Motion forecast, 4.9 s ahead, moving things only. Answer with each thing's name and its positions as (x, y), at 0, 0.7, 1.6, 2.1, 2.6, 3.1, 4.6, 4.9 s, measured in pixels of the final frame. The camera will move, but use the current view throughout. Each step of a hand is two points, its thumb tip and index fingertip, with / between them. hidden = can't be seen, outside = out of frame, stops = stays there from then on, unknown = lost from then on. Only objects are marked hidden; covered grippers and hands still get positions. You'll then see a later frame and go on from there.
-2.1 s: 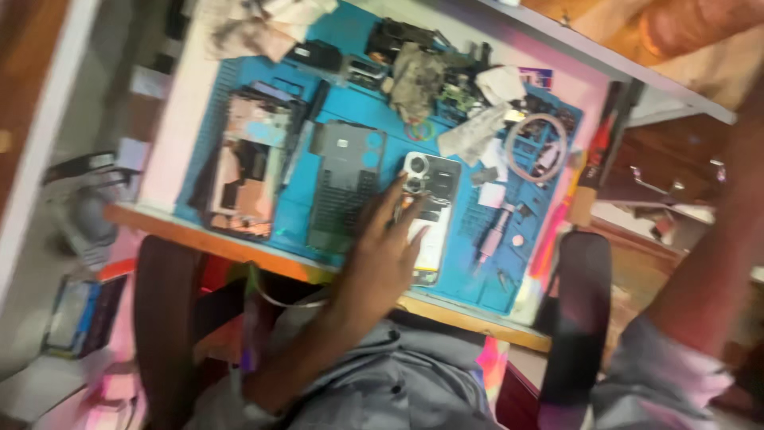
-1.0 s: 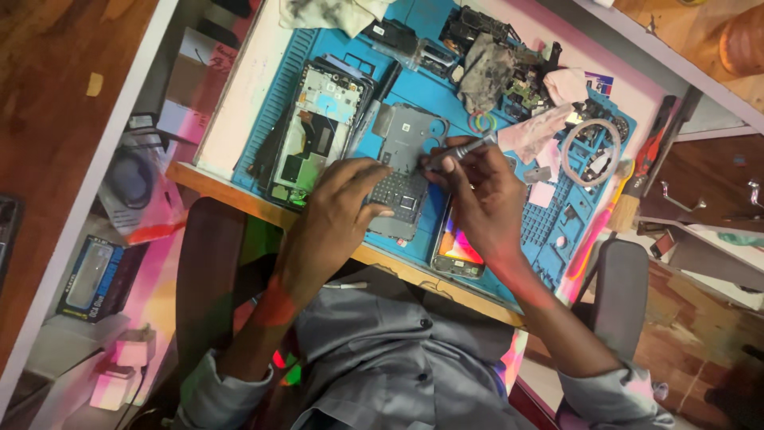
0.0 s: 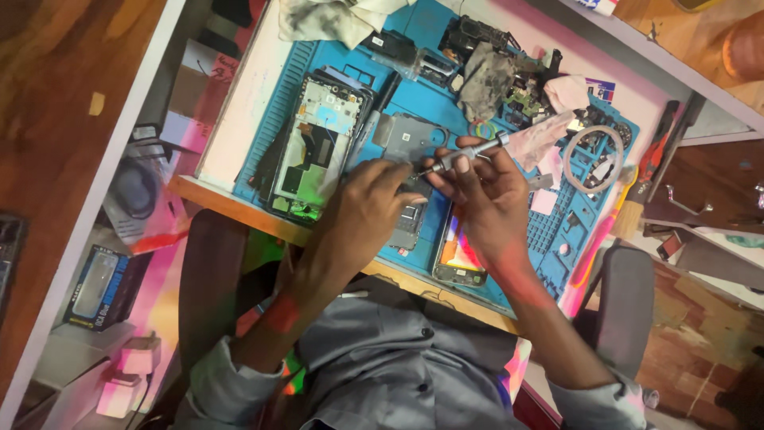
silver precision screwdriver: (463, 155) (483, 162) (492, 173) (510, 178) (509, 184) (579, 187) (570, 199) (570, 202)
left hand: (421, 201)/(409, 167) (441, 197)/(436, 171) (417, 188)/(429, 174) (423, 193)/(427, 183) (434, 203)/(438, 191) (446, 207)/(455, 205) (484, 223)/(499, 212) (485, 224)/(511, 206)
right hand: (464, 161)/(461, 143) (489, 168)/(475, 154) (494, 180)/(485, 165) (511, 183)/(508, 164) (509, 192)/(504, 172) (564, 188)/(624, 162) (541, 204)/(610, 169) (538, 208)/(613, 172)

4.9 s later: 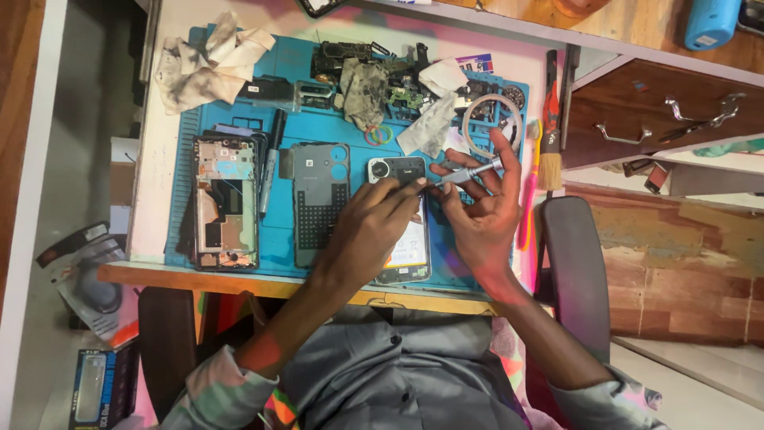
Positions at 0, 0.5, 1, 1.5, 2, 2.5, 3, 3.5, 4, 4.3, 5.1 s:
silver precision screwdriver: (463, 174) (458, 182) (462, 180) (458, 178) (461, 178) (461, 182) (448, 202) (466, 176) (448, 186) (440, 185) (440, 181)
left hand: (400, 218)/(415, 194) (399, 217)/(416, 197) (395, 216)/(409, 196) (394, 214)/(405, 198) (391, 216)/(403, 196) (390, 215)/(403, 199) (384, 210)/(399, 197) (382, 223)/(401, 204) (387, 221)/(400, 201) (383, 224)/(400, 203) (386, 206)/(389, 198)
right hand: (445, 189)/(495, 135) (444, 193)/(486, 141) (445, 193)/(491, 141) (453, 184)/(482, 141) (453, 185)/(488, 137) (443, 194)/(492, 138) (434, 213)/(487, 160) (445, 184)/(498, 133) (433, 197)/(470, 145) (452, 202)/(435, 159) (451, 192)/(432, 156)

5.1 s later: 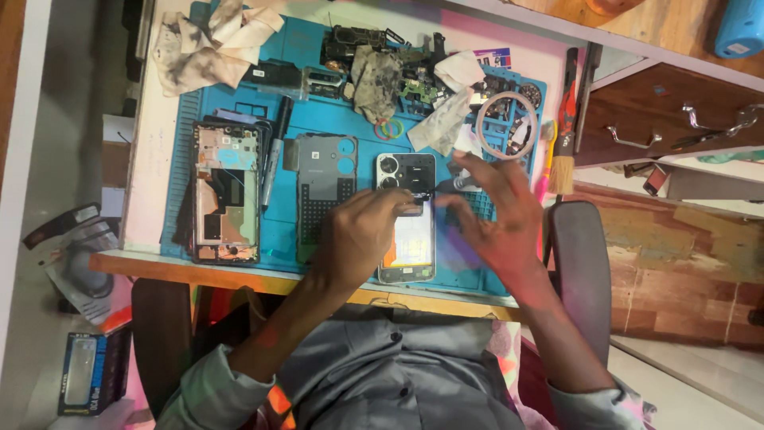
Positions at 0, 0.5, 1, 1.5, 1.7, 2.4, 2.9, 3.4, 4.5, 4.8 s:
silver precision screwdriver: (458, 184) (456, 187) (452, 184) (455, 186) (455, 186) (452, 183) (466, 175) (479, 158) stops
right hand: (468, 195)/(454, 158) (460, 196)/(455, 156) (459, 194)/(469, 150) (448, 190)/(489, 144) (450, 190)/(492, 143) (448, 187)/(488, 141) (470, 175)/(501, 134) (479, 154)/(511, 126) (474, 154)/(511, 123) (464, 159)/(504, 121)

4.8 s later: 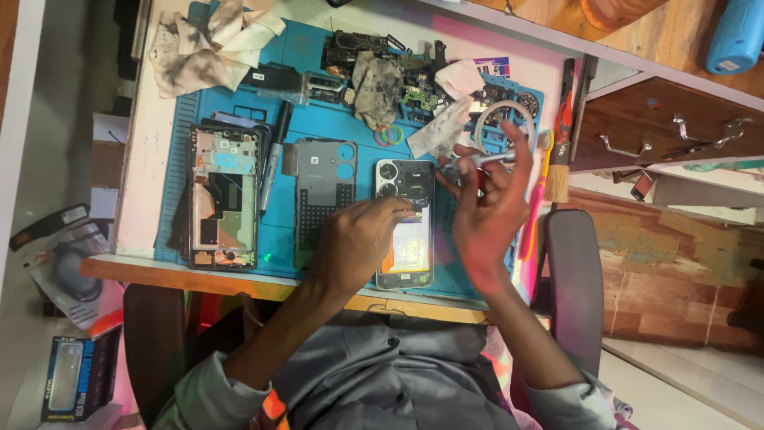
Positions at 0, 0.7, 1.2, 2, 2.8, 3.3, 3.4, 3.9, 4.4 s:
silver precision screwdriver: (475, 161) (455, 164) (458, 165) (450, 178) (449, 178) (474, 150) stops
right hand: (465, 162)/(505, 125) (458, 174)/(458, 133) (459, 172)/(459, 135) (444, 185)/(481, 136) (442, 184)/(475, 131) (458, 158)/(502, 115) (457, 158)/(503, 115) (453, 161)/(501, 113) (451, 160)/(500, 109)

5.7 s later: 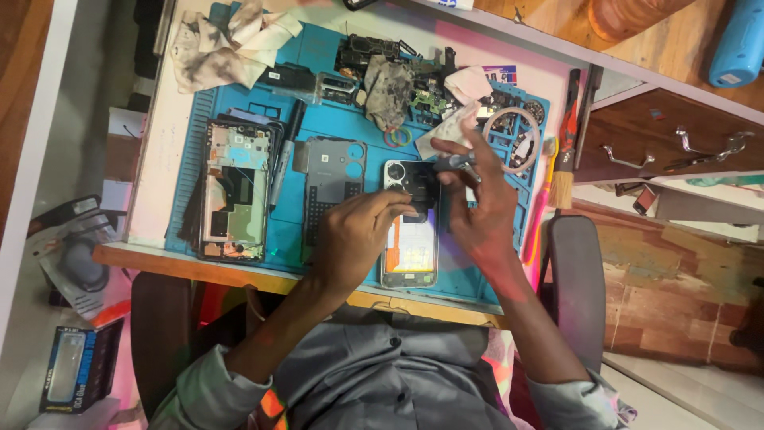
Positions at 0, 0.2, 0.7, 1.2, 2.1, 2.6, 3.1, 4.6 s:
silver precision screwdriver: (454, 164) (474, 173) (465, 185) (477, 176) (462, 181) (453, 189) (443, 191) (454, 178)
right hand: (455, 171)/(467, 124) (466, 179)/(520, 129) (452, 194)/(503, 138) (468, 184)/(514, 135) (449, 187)/(490, 141) (452, 197)/(472, 152) (440, 207)/(437, 171) (450, 185)/(486, 138)

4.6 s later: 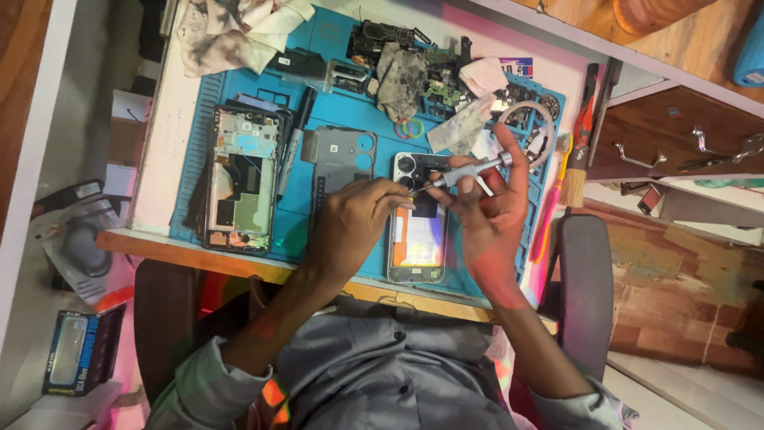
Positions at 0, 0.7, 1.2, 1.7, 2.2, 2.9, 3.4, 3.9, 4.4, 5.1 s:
silver precision screwdriver: (466, 172) (464, 172) (453, 169) (452, 170) (453, 170) (454, 170) stops
left hand: (403, 198)/(399, 190) (395, 193)/(398, 183) (354, 186)/(370, 177) (368, 204)/(381, 191) (366, 208)/(383, 195) (369, 214)/(392, 195) (369, 212)/(392, 193) (369, 214)/(395, 197) (376, 222)/(398, 207) (375, 223)/(395, 210)
right hand: (462, 178)/(500, 132) (463, 177)/(499, 131) (437, 168)/(463, 136) (436, 172)/(465, 134) (438, 171)/(464, 134) (440, 169)/(466, 135) (439, 169)/(466, 135) (439, 172)/(468, 135) (429, 179)/(468, 138) (433, 179)/(471, 138)

